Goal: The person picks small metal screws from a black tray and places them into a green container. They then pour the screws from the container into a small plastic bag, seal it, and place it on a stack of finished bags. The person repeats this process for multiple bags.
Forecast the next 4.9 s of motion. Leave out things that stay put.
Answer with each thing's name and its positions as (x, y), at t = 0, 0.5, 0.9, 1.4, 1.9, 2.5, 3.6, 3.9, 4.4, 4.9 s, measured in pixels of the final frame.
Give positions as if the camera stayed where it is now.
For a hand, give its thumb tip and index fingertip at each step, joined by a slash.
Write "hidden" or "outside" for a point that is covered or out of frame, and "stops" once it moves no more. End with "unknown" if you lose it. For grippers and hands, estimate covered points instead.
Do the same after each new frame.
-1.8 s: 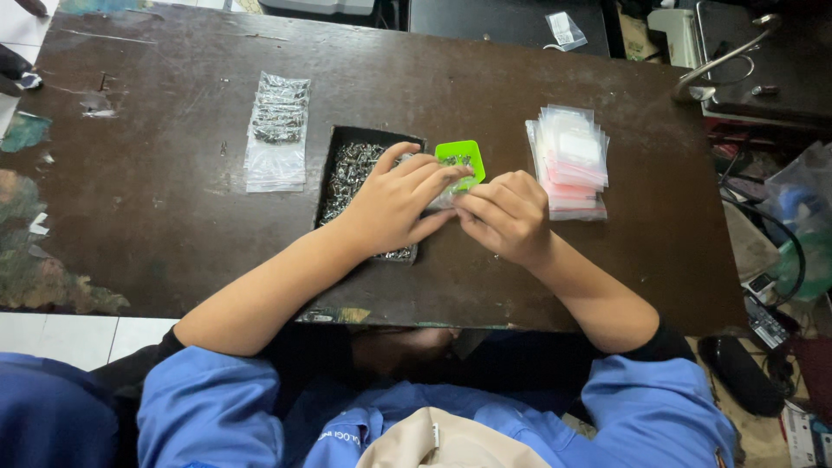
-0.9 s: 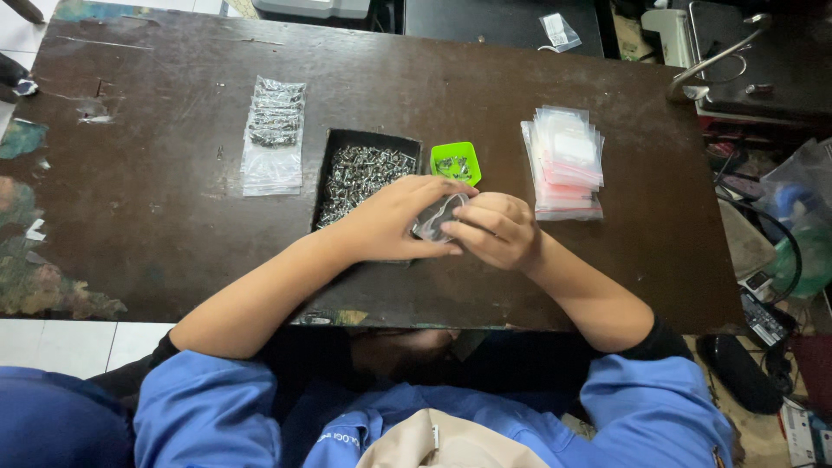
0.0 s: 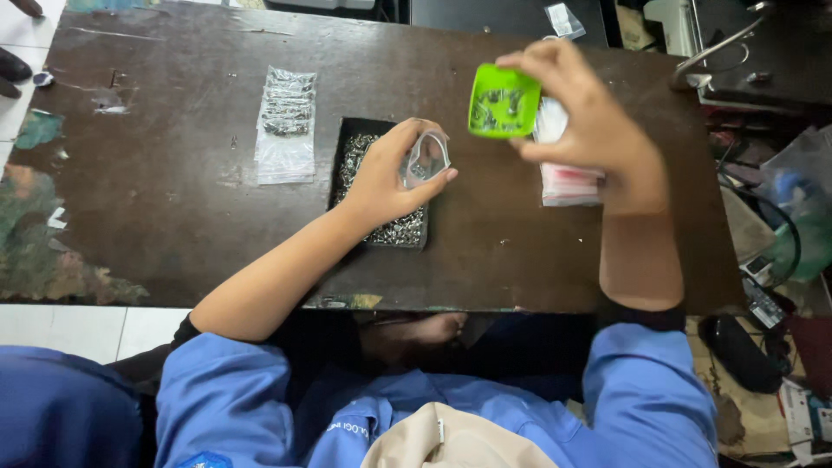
small green plastic container: (504, 101) (491, 110) (472, 112) (472, 116) (460, 116) (464, 108) (465, 108) (483, 121) (501, 105) (481, 147)
left hand: (454, 170)/(444, 146) (454, 173)/(443, 149) (459, 178)/(438, 163) (461, 178)/(439, 165) (461, 180)/(446, 156) (461, 179)/(437, 167) (462, 178)/(440, 169) (462, 180)/(447, 165) (460, 179)/(451, 158) (457, 180)/(453, 146)
right hand: (519, 141)/(499, 64) (510, 149)/(484, 69) (507, 149)/(459, 80) (508, 151)/(453, 91) (487, 144)/(436, 108) (504, 128)/(439, 99) (486, 127)/(437, 102) (503, 165)/(466, 86) (528, 136)/(488, 68) (495, 178)/(471, 117)

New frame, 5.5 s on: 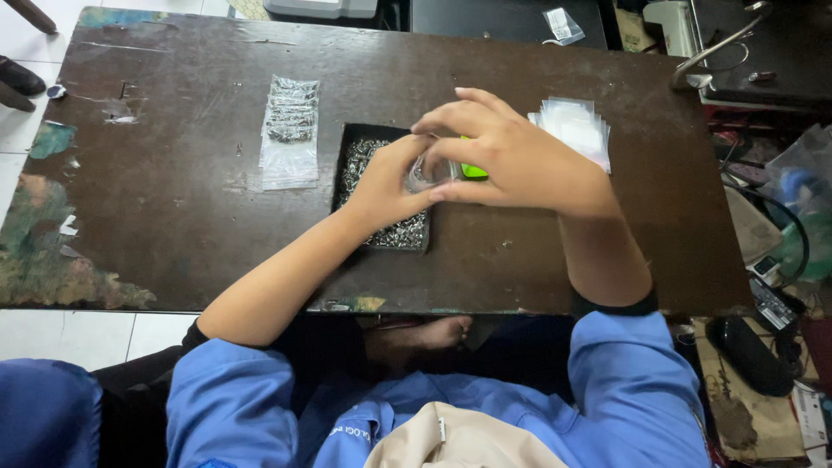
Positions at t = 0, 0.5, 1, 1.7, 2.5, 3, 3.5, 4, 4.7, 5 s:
small clear zip bag: (430, 170) (430, 172) (417, 160) (450, 145) (424, 100) (411, 116) (424, 111) (432, 110) (424, 108) (468, 88)
left hand: (453, 188)/(435, 168) (456, 186)/(449, 159) (453, 172)/(426, 146) (457, 191)/(453, 179) (430, 151)/(425, 127) (436, 157)/(443, 149) (443, 166)/(442, 140) (445, 166)/(443, 143) (429, 143)/(430, 135) (440, 158)/(435, 115)
right hand: (432, 193)/(436, 169) (427, 196)/(418, 163) (425, 192)/(422, 167) (466, 144)/(485, 136) (441, 130)/(447, 128) (439, 135)/(438, 130) (452, 129)/(453, 124) (459, 131)/(464, 127) (437, 141)/(441, 133) (469, 132)/(467, 121)

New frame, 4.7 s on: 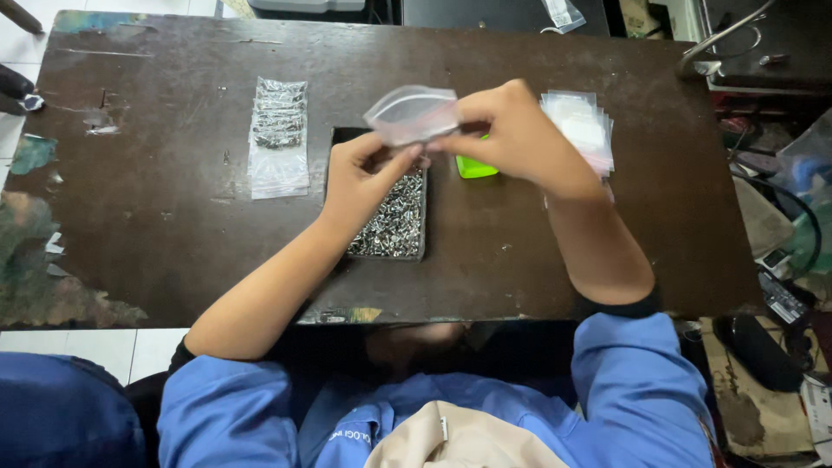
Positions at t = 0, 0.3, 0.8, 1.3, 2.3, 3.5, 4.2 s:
small clear zip bag: (413, 117) (459, 94) (419, 119) (455, 139) (459, 152) (449, 173) (447, 178)
left hand: (419, 154)/(421, 144) (432, 168)/(426, 122) (426, 155)/(415, 157) (440, 177)/(431, 172) (443, 177)/(442, 172) (438, 169)/(432, 172) (437, 169)/(424, 175)
right hand: (427, 152)/(432, 142) (462, 142)/(459, 129) (444, 126)/(461, 137) (438, 175)/(459, 188) (447, 178)/(447, 176) (457, 175)/(464, 179) (461, 171)/(458, 174)

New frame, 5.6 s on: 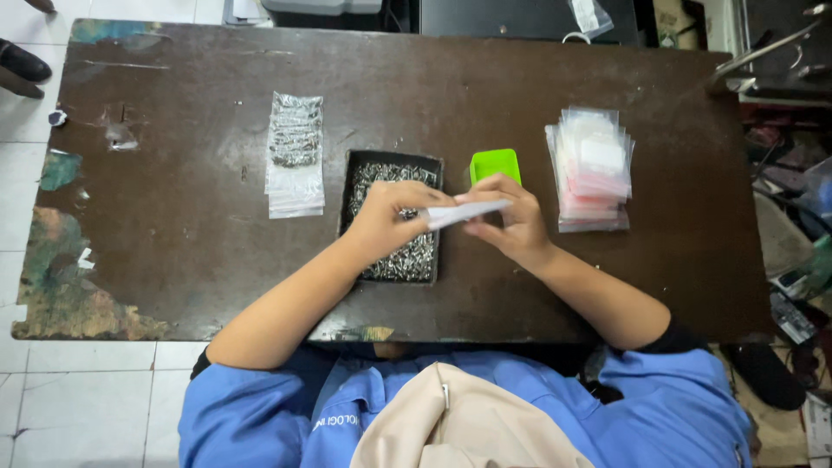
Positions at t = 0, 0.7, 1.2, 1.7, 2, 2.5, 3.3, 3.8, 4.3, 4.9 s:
small clear zip bag: (464, 213) (351, 182) (286, 176) (290, 164) (346, 204) (426, 210) (481, 185) (453, 175) (444, 185) (448, 192)
left hand: (449, 218)/(452, 209) (336, 200)/(333, 199) (276, 161)/(271, 161) (267, 174)/(263, 171) (336, 216)/(342, 197) (413, 242)/(418, 206) (449, 220)/(450, 208) (431, 214)/(433, 199) (441, 221)/(435, 206) (439, 221)/(433, 214)
right hand: (464, 227)/(461, 198) (370, 191)/(376, 180) (318, 155)/(320, 159) (320, 163)/(332, 158) (374, 205)/(390, 206) (439, 204)/(457, 212) (457, 230)/(465, 180) (465, 208)/(466, 195) (448, 217)/(454, 199) (456, 216)/(459, 213)

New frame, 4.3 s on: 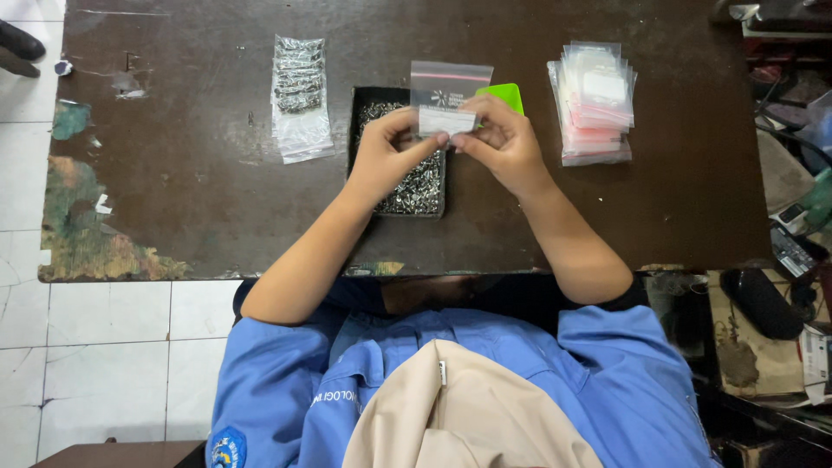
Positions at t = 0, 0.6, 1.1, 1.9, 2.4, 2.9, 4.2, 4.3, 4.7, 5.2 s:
small clear zip bag: (449, 100) (452, 107) (328, 130) (302, 137) hidden hidden (298, 140) stops
handful of small metal screws: hidden hidden hidden hidden hidden hidden hidden hidden (396, 149) (414, 113)
left hand: (447, 138)/(440, 124) (444, 141)/(439, 135) (332, 134)/(333, 126) (261, 144)/(291, 127) (330, 104)/(310, 60) (329, 84)/(308, 52) (378, 164)/(381, 147) (378, 165)/(383, 155) (364, 170)/(358, 138) (398, 79)/(412, 62)
right hand: (453, 139)/(458, 120) (461, 137)/(464, 134) (357, 126)/(359, 120) (329, 120)/(330, 125) (427, 61)/(407, 64) (559, 29)/(534, 28) (411, 196)/(395, 160) (408, 183)/(389, 155) (395, 156)/(385, 152) (418, 116)/(395, 105)

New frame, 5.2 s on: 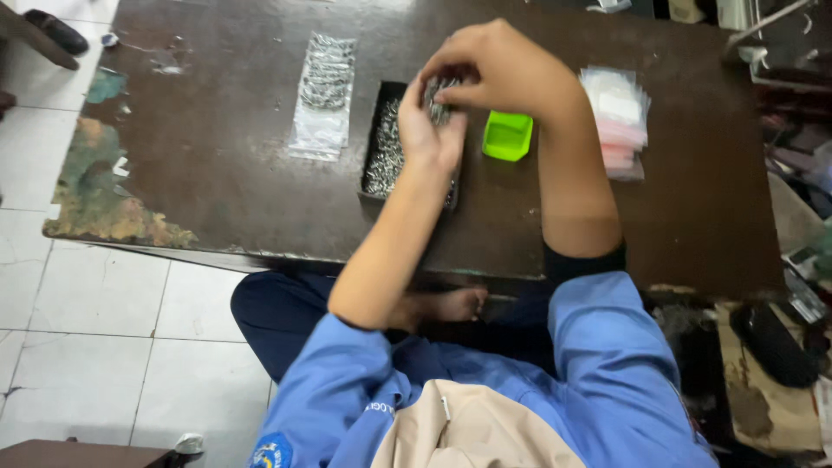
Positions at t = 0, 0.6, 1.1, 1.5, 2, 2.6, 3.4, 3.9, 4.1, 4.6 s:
handful of small metal screws: (438, 101) (413, 158) (421, 161) (422, 161) (415, 167) (423, 164) (425, 165) (425, 164) (417, 168) (413, 169)
left hand: (424, 74)/(439, 58) (396, 135)/(408, 115) (410, 141)/(419, 109) (409, 140)/(418, 107) (391, 144)/(404, 129) (409, 141)/(424, 111) (411, 143)/(425, 111) (409, 142)/(420, 108) (386, 147)/(401, 137) (385, 149)/(398, 139)
right hand: (443, 97)/(422, 84) (419, 123)/(392, 129) (501, 103)/(469, 106) (520, 89)/(497, 73) (423, 164)/(418, 151) (498, 103)/(487, 108) (549, 90)/(537, 79) (495, 75)/(473, 24) (433, 159)/(407, 145) (427, 147)/(423, 154)

